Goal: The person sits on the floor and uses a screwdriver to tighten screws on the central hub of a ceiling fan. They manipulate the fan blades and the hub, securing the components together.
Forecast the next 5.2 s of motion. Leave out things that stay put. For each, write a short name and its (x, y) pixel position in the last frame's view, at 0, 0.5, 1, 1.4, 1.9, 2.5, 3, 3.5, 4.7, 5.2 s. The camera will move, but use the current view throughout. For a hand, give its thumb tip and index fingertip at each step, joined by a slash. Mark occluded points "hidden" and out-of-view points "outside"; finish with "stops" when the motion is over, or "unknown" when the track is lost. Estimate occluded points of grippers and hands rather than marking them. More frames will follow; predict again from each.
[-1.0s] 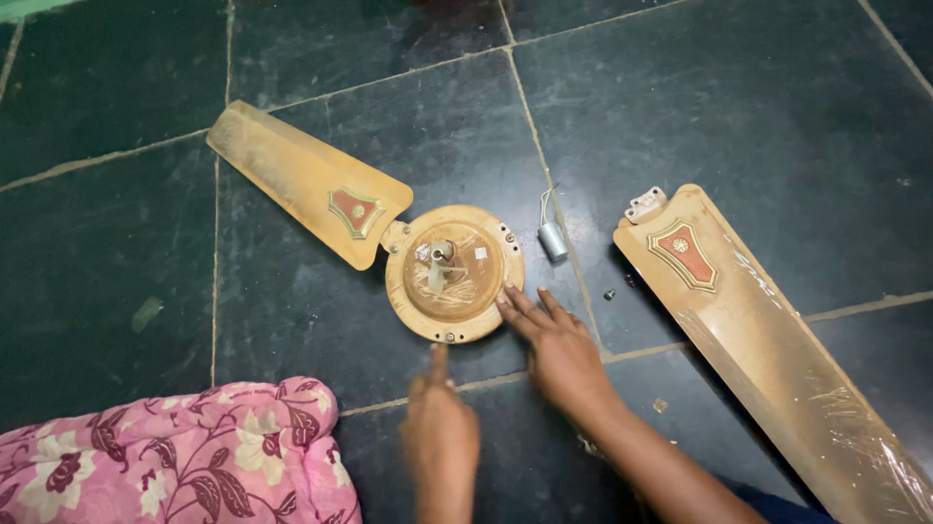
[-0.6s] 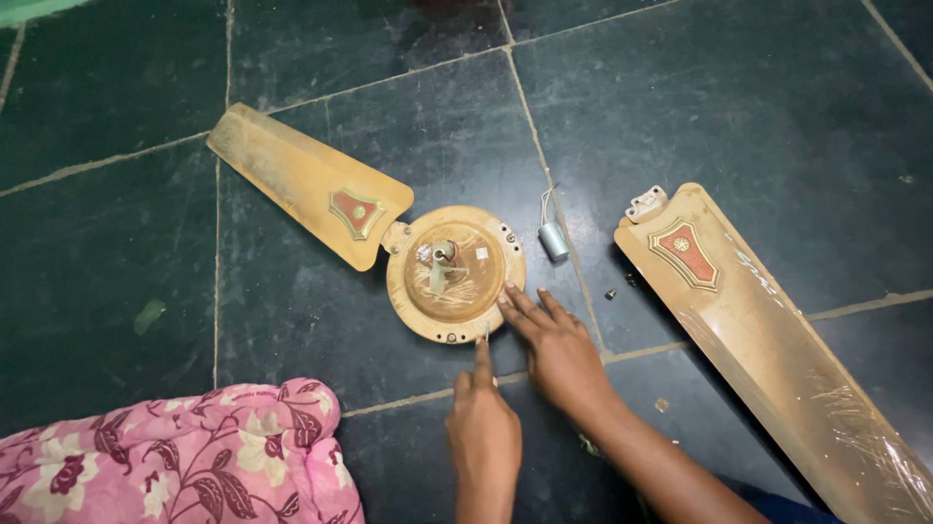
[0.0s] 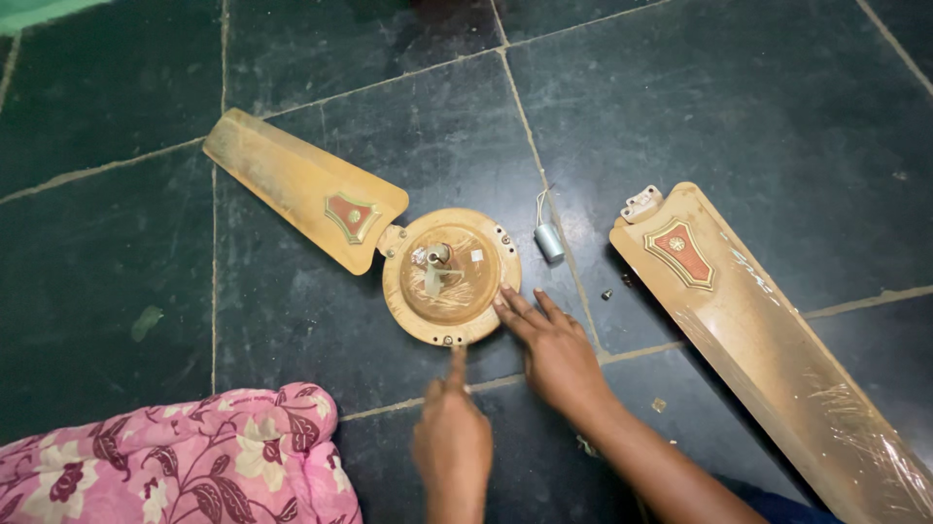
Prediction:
small yellow-handled screwdriver: (461, 346) (456, 344) (455, 344) (411, 341) (475, 331) (514, 317) (528, 334) (523, 319) (525, 314) (499, 338)
left hand: (463, 393)/(456, 349) (458, 390)/(453, 350) (457, 391)/(448, 348) (423, 380)/(394, 339) (486, 356)/(456, 326) (533, 395)/(460, 340) (527, 399)/(463, 342) (532, 393)/(464, 341) (532, 400)/(479, 336) (506, 379)/(475, 332)
right hand: (537, 347)/(500, 300) (537, 348)/(501, 300) (538, 349)/(500, 300) (527, 342)/(501, 295) (482, 362)/(470, 363) (529, 348)/(524, 316) (540, 360)/(531, 326) (537, 348)/(531, 320) (541, 368)/(531, 311) (520, 383)/(512, 337)

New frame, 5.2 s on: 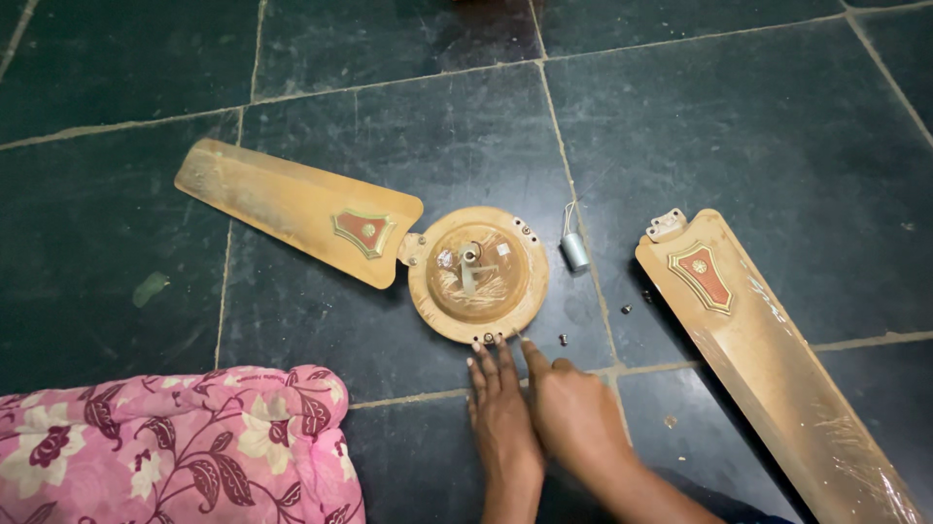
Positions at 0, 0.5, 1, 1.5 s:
small yellow-handled screwdriver: (520, 338) (524, 334) (540, 310) (573, 293)
left hand: (521, 380)/(494, 331) (522, 384)/(492, 333) (551, 395)/(493, 339) (561, 398)/(497, 337)
right hand: (539, 384)/(532, 337) (545, 371)/(533, 333) (556, 342)/(548, 312) (584, 320)/(579, 295)

